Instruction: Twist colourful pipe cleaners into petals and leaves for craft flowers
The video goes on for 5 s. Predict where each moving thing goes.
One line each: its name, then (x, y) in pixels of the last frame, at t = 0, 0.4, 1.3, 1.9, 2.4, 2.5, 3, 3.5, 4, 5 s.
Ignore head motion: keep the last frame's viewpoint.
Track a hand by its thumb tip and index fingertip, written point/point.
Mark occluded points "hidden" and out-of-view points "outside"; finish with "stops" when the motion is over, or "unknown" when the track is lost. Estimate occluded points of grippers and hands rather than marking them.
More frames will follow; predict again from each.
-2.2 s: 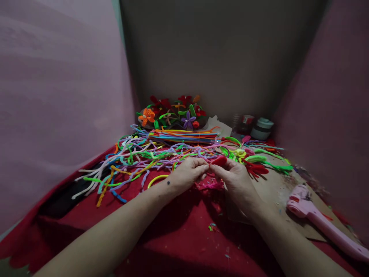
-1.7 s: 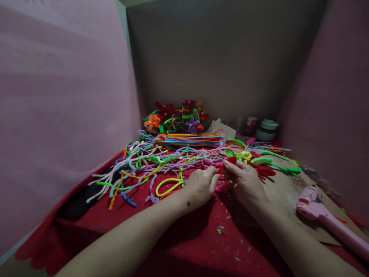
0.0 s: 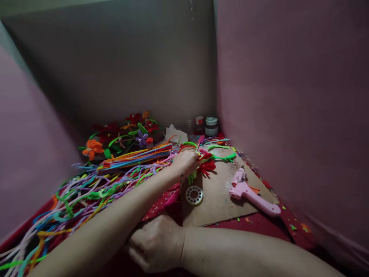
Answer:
bundle of straight multicoloured pipe cleaners: (136, 158) (136, 158) (136, 158) (136, 158) (136, 158) (136, 158) (136, 158) (136, 158) (135, 156) (132, 151)
left hand: (198, 163)/(197, 163) (194, 162)/(192, 163) (198, 165)/(194, 166) (208, 201)/(207, 206) (211, 262)/(222, 243) (195, 272)/(200, 254) (147, 186)/(150, 185) (148, 180)/(151, 176) (141, 158)/(144, 152) (135, 156)/(137, 149)

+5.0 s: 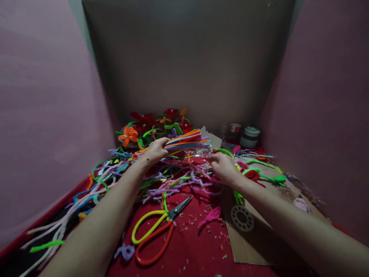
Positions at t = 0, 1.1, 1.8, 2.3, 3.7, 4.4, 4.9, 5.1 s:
bundle of straight multicoloured pipe cleaners: (170, 145) (171, 155) (167, 157) stops
long red pipe cleaner: hidden (183, 157) (224, 168) (225, 169) (225, 164) (231, 165) (239, 160) (237, 165)
straight purple pipe cleaner: hidden hidden (227, 173) (228, 174) (225, 168) (239, 171) (209, 162) (203, 158)
left hand: (172, 152)/(174, 145) (169, 158)/(176, 151) (171, 160)/(177, 153) (171, 160)/(177, 153) (201, 162)/(204, 159) (208, 165)/(207, 166) (196, 158)/(195, 161) (190, 156)/(191, 159)
right hand: (214, 162)/(207, 161) (203, 156)/(204, 160) (262, 182)/(266, 185) (260, 180)/(264, 183) (253, 166)/(257, 169) (258, 164)/(261, 164) (273, 163)/(275, 162) unknown

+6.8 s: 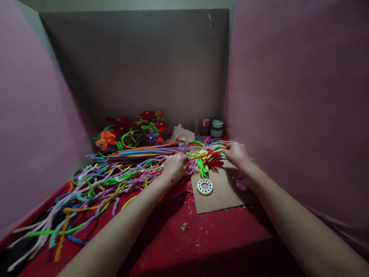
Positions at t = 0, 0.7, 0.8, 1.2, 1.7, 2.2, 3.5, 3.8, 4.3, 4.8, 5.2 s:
long red pipe cleaner: (206, 155) (197, 150) (198, 148) (195, 150) (193, 157) (186, 179) (187, 180) (190, 177) (166, 147) (160, 148) (160, 148)
bent red pipe cleaner: hidden hidden hidden hidden hidden hidden hidden hidden hidden (147, 169) (164, 124)
left hand: (187, 162)/(189, 163) (172, 168)/(176, 166) (167, 172)/(171, 171) (165, 181)/(168, 182) (148, 166)/(150, 165) (137, 174)/(139, 175) (147, 181)/(146, 185) (145, 179)/(144, 183) (142, 177)/(143, 178) (147, 177)/(149, 171) (149, 179)/(150, 179)
right hand: (223, 152)/(223, 153) (180, 155)/(182, 159) (181, 154)/(183, 158) (177, 159)/(181, 165) (183, 161)/(185, 167) (177, 166)/(181, 174) (178, 166)/(182, 175) (180, 160)/(182, 167) (147, 153)/(147, 157) (150, 175)/(146, 179) (162, 130)/(162, 129)

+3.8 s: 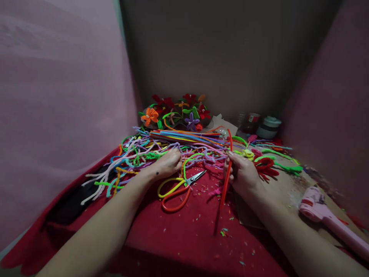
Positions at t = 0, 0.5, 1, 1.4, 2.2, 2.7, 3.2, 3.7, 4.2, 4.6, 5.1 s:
long red pipe cleaner: (228, 173) (206, 134) (200, 133) stops
bent red pipe cleaner: hidden hidden (186, 152) (227, 103) (204, 151) (208, 146) (203, 144) (205, 171) (209, 193) (221, 207) (247, 205)
left hand: (182, 161)/(180, 165) (180, 158)/(180, 159) (185, 160)/(187, 155) (184, 162)/(185, 162) (196, 152)/(200, 161) (189, 145)/(193, 146) (187, 142)/(192, 144) (195, 150)/(198, 149) (199, 156)/(195, 161) (203, 160)/(198, 167) (181, 189)/(181, 189)
right hand: (228, 152)/(230, 161) (190, 135)/(190, 140) (188, 159)/(185, 161) (221, 112)/(223, 110) (213, 146)/(216, 148) (223, 141)/(225, 146) (219, 148)/(222, 149) (207, 160)/(205, 160) (199, 174)/(202, 174) (208, 177)/(208, 181) (228, 173)/(228, 174)

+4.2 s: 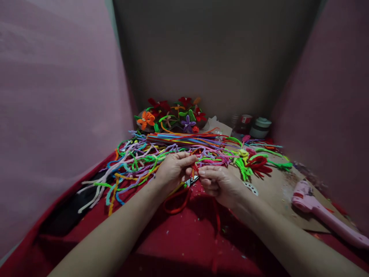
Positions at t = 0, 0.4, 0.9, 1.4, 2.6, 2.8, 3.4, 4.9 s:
bent red pipe cleaner: (210, 192) (222, 205) (246, 201) (242, 190) (252, 189) (237, 168) (239, 167) (240, 159)
scissors with red and yellow handles: (180, 193) (180, 193) (182, 191) (159, 193) (191, 170) (185, 166) (192, 175) (196, 176)
left hand: (198, 158)/(195, 163) (203, 162)/(198, 168) (182, 191)/(182, 191) (168, 194)/(171, 192) (219, 179)/(207, 163) (213, 172)/(201, 159) (216, 174)/(209, 170) (197, 179)/(205, 166)
right hand: (200, 174)/(202, 175) (209, 177)/(209, 181) (226, 172)/(226, 173) (227, 176)/(225, 173) (229, 184)/(220, 180) (230, 179)/(222, 171) (228, 170)/(225, 170) (231, 160)/(231, 163)

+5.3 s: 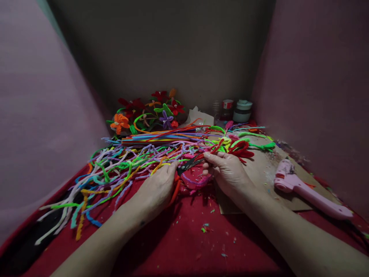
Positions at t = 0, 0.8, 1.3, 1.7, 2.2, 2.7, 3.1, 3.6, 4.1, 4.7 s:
bent red pipe cleaner: (213, 152) (214, 152) (214, 152) (213, 152) (212, 153) (212, 153) (210, 153) (208, 153) (201, 162) (209, 161)
scissors with red and yellow handles: (178, 175) (180, 176) (178, 177) (178, 177) (178, 177) (178, 177) (177, 176) (168, 166) (172, 168) (178, 168)
left hand: (171, 181)/(180, 164) (174, 182)/(182, 167) (172, 184)/(178, 176) (171, 185)/(178, 177) (170, 184)/(178, 178) (172, 183)/(177, 177) (169, 180)/(176, 173) (179, 173)/(176, 162) (189, 180)/(183, 164) (174, 179)/(177, 160)
right hand: (204, 154)/(206, 157) (204, 155)/(206, 158) (205, 153)/(206, 157) (204, 155)/(205, 158) (202, 156)/(204, 160) (204, 155)/(205, 158) (202, 158)/(203, 161) (202, 158)/(200, 158) (193, 173)/(193, 170) (191, 173)/(193, 176)

